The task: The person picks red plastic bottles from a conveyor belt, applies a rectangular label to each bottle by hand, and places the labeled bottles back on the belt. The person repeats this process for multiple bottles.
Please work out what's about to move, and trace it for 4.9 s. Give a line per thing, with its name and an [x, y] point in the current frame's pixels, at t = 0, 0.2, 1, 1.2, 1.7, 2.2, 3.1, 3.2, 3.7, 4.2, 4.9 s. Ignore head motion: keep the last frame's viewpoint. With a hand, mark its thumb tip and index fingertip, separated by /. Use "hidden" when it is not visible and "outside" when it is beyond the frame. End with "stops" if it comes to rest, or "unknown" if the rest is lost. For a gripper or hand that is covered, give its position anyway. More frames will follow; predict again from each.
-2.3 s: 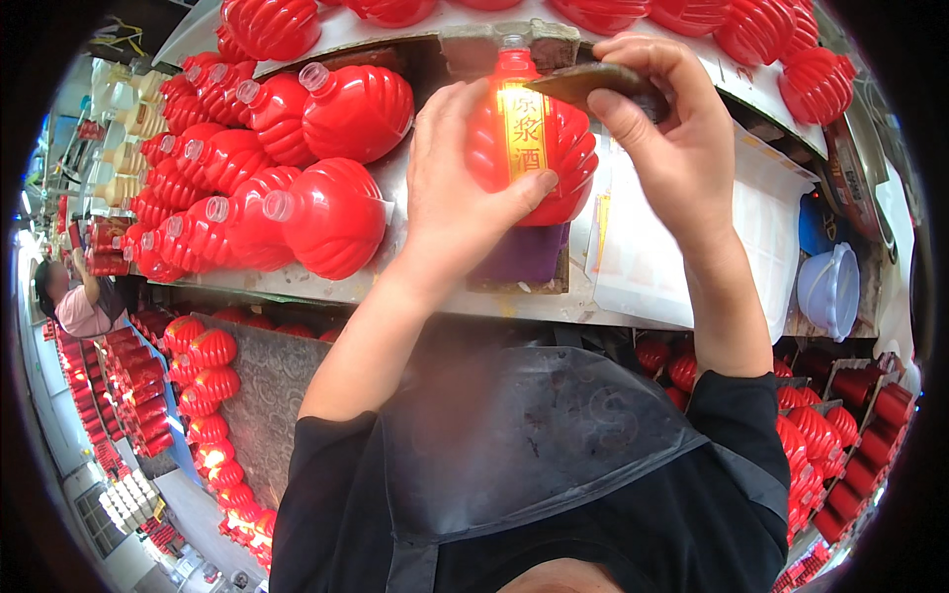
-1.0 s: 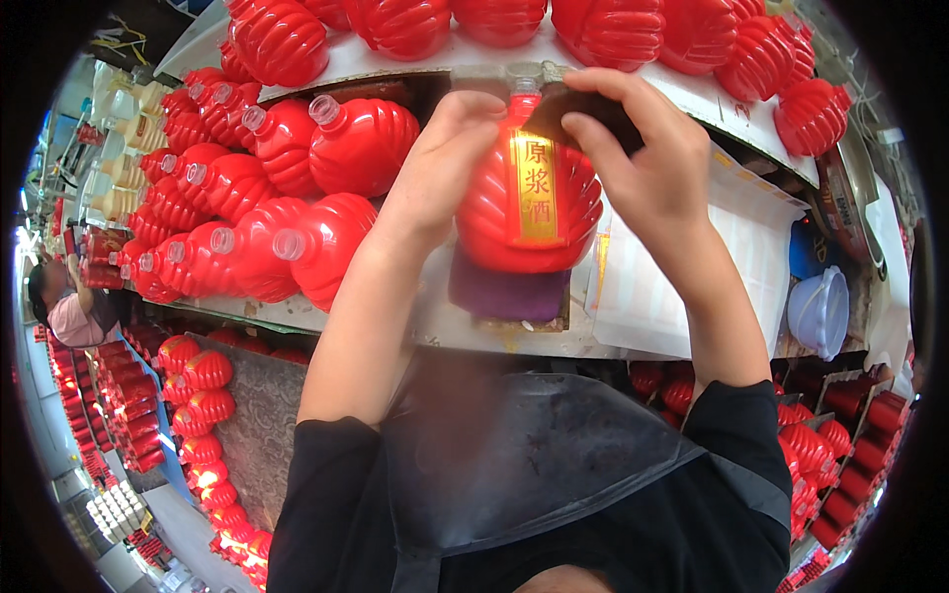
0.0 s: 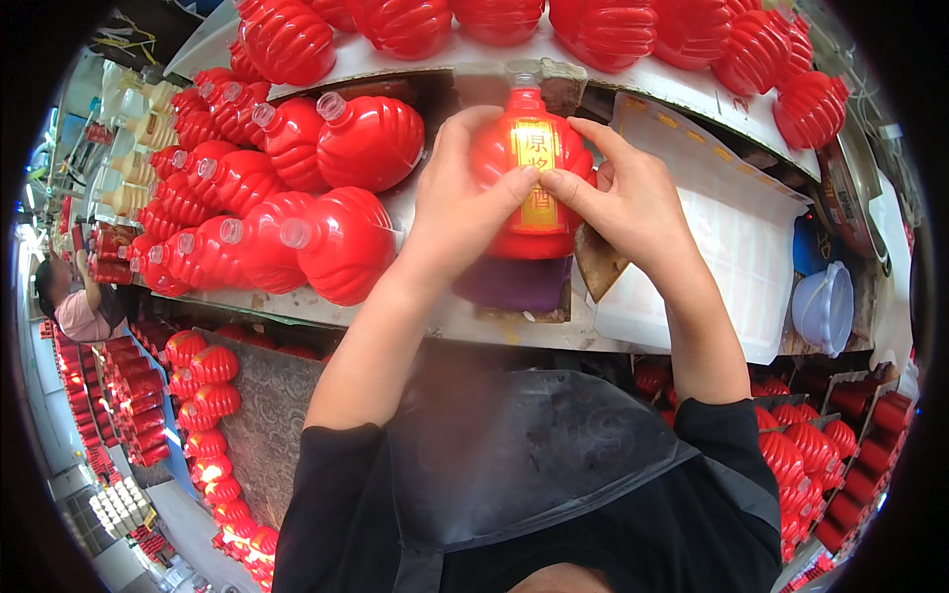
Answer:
red bottle with gold label: [529, 181] [530, 181] [533, 181] [533, 181] [533, 183] [533, 183] [541, 210] [540, 214] [545, 218] [541, 200] [541, 208]
flat brown scraper: [599, 255] [604, 255] [619, 243] [618, 245] [614, 246] [584, 144] [592, 142] [572, 182] [590, 156] [544, 256] [632, 152]
left hand: [530, 172]/[494, 117] [531, 166]/[494, 116] [530, 183]/[494, 108] [543, 203]/[497, 110] [547, 198]/[506, 114] [521, 186]/[501, 112] [503, 159]/[513, 124] [513, 172]/[512, 123] [563, 210]/[518, 110] [515, 141]/[525, 103] [511, 136]/[522, 103]
right hand: [544, 178]/[579, 132] [543, 177]/[577, 125] [563, 143]/[567, 128] [564, 151]/[577, 131] [542, 169]/[574, 130] [588, 129]/[573, 109] [589, 150]/[590, 104] [581, 169]/[580, 123] [599, 158]/[602, 109] [571, 275]/[570, 273] [631, 153]/[641, 110]

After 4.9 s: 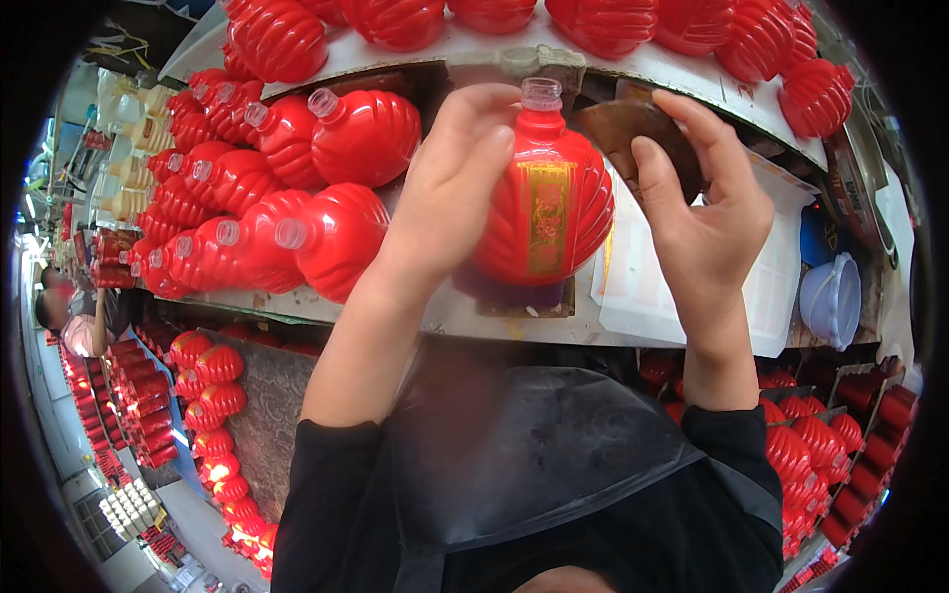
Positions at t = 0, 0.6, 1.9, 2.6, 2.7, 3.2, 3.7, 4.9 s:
red bottle with gold label: [541, 200] [537, 199] [369, 351] [300, 412] [292, 406] [262, 379] [253, 386] [253, 386]
flat brown scraper: [635, 141] [619, 141] [417, 291] [311, 390] [346, 333] [565, 182] [700, 186] hidden
left hand: [508, 126]/[519, 92] [529, 111]/[524, 82] [289, 309]/[254, 270] [258, 405]/[240, 398] [253, 400]/[245, 402] [236, 380]/[238, 387] [279, 368]/[264, 360] [328, 240]/[341, 229]
right hand: [633, 141]/[643, 96] [631, 163]/[634, 132] [433, 286]/[417, 233] [314, 387]/[280, 383] [347, 330]/[313, 314] [559, 171]/[550, 133] [702, 179]/[699, 155] [579, 210]/[572, 171]

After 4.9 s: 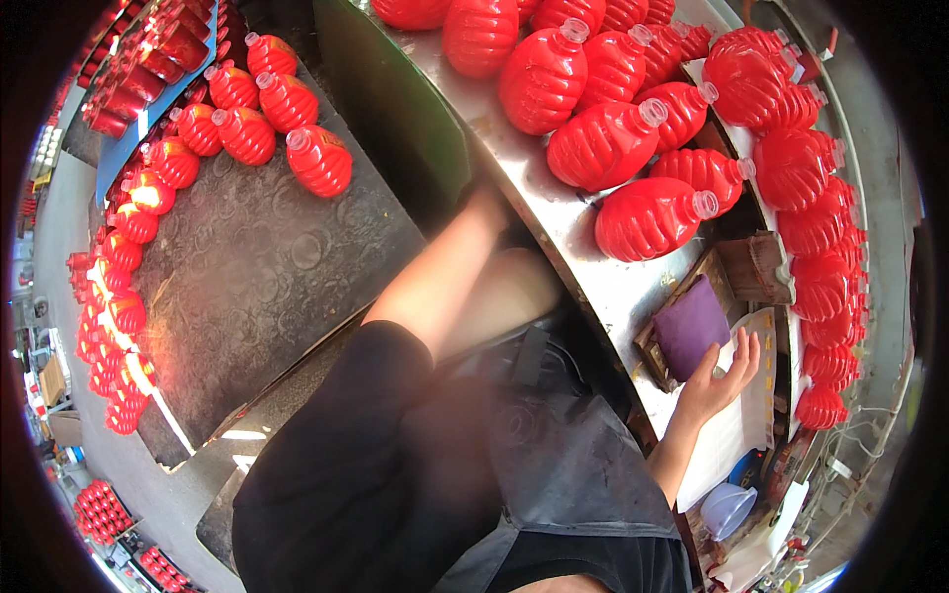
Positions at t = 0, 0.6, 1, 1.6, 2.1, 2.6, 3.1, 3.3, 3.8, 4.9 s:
stack of gold label sheets: hidden hidden [467, 161] [450, 146] [448, 149] [456, 166] [473, 173] [481, 177] stops
left hand: [517, 147]/[523, 150] [497, 161]/[495, 161] [469, 180]/[481, 178] [444, 188]/[472, 182] [453, 192]/[472, 187] [454, 192]/[481, 186] [460, 197]/[484, 190] [464, 195]/[490, 185] [464, 196]/[485, 193] [465, 200]/[487, 196]
right hand: [719, 346]/[743, 330] [600, 307]/[588, 285] [514, 281]/[501, 252] [455, 213]/[480, 182] [481, 223]/[478, 215] [457, 221]/[476, 209] [468, 225]/[486, 226] [483, 221]/[493, 225] [472, 214]/[475, 200] [471, 237]/[494, 226]

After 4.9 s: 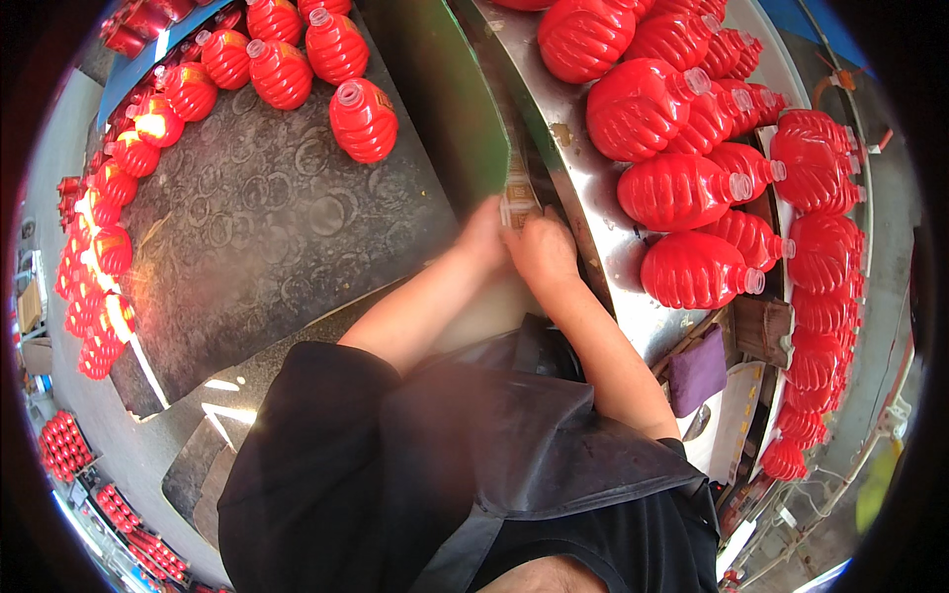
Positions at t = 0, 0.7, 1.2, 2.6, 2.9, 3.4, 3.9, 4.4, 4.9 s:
stack of gold label sheets: [522, 178] [517, 162] [512, 153] [511, 148] [507, 146] [510, 153] [515, 156] [518, 166] [518, 172]
left hand: [501, 190]/[525, 192] [488, 179]/[518, 180] [482, 181]/[512, 186] [493, 186]/[514, 186] [482, 172]/[516, 173] [479, 178]/[510, 183] [491, 183]/[518, 187] [499, 189]/[522, 191] [511, 209]/[516, 196]
right hand: [505, 233]/[529, 226] [527, 229]/[528, 232] [528, 231]/[525, 220] [517, 230]/[509, 218] [509, 222]/[512, 218] [489, 219]/[510, 213] [509, 221]/[514, 219] [517, 213]/[516, 217] [509, 207]/[521, 214]

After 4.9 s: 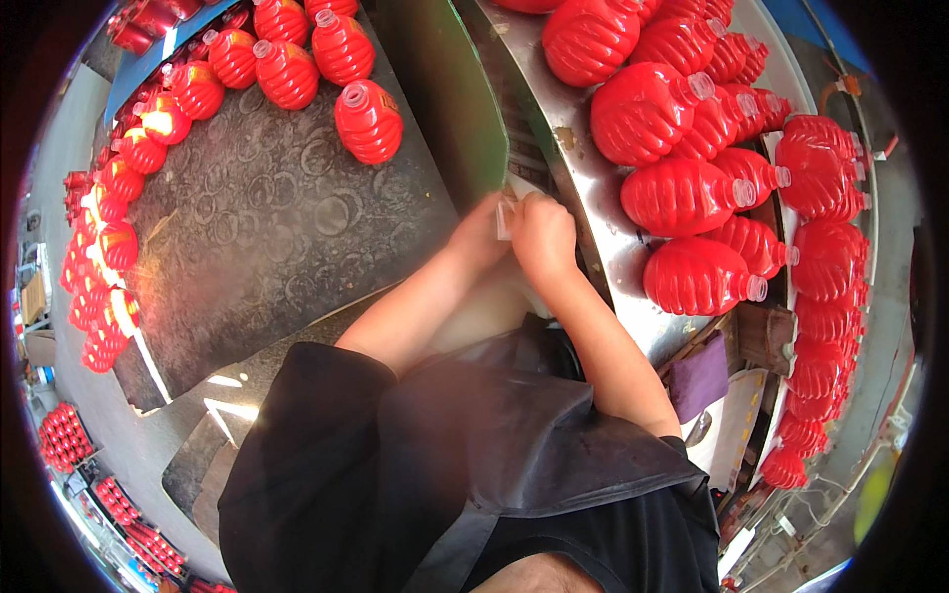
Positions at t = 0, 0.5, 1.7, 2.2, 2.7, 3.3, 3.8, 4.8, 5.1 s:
stack of gold label sheets: [523, 175] [518, 167] [634, 224] [473, 288] [384, 173] [512, 188] [519, 188] [431, 143] [406, 113]
left hand: [515, 212]/[521, 199] [502, 197]/[517, 195] [518, 207]/[524, 186] [469, 315]/[475, 216] [262, 354]/[239, 269] [355, 226]/[379, 201] [372, 223]/[390, 194] [320, 272]/[325, 216] [314, 251]/[318, 213]
right hand: [513, 210]/[525, 217] [542, 217]/[542, 216] [662, 376]/[674, 376] [458, 506]/[411, 513] [603, 233]/[627, 160] [667, 253]/[659, 240] [664, 256]/[671, 229] [658, 170]/[650, 145] [708, 247]/[636, 131]

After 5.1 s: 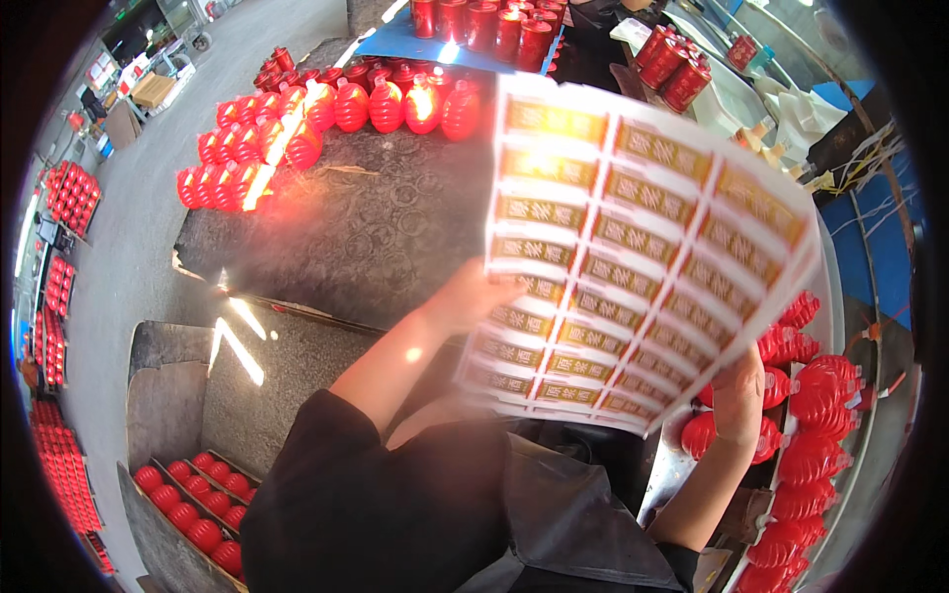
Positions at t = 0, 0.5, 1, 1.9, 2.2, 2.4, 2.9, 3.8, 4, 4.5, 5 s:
flat brown scraper: [662, 580] [662, 580] [662, 580] [662, 580] [662, 580] [662, 580] [662, 580] [662, 580] [661, 576] [703, 586] [725, 589]
stack of gold label sheets: [630, 252] [607, 269] [581, 193] [198, 99] [242, 120] [242, 120] [242, 120] [242, 120] [242, 120] [242, 120] hidden
plain red ribbed bottle: [700, 434] [700, 434] [700, 434] [700, 434] [700, 434] [700, 434] [700, 434] [700, 434] [714, 424] [729, 520] [707, 541]
left hand: [525, 286]/[541, 267] [511, 284]/[528, 250] [466, 273]/[468, 228] [209, 134]/[195, 128] [235, 163]/[235, 166] [291, 199]/[288, 192] [586, 329]/[603, 320] [739, 411]/[752, 396] [736, 416]/[751, 400] [779, 509]/[787, 500] [745, 535]/[753, 544]
right hand: [750, 367]/[730, 317] [711, 362]/[725, 320] [710, 310]/[726, 261] [705, 340]/[699, 331] [710, 362]/[705, 351] [713, 354]/[707, 344] [640, 454]/[663, 422] [642, 582]/[655, 584] [646, 577]/[655, 581] [700, 586]/[707, 573] [748, 554]/[741, 552]

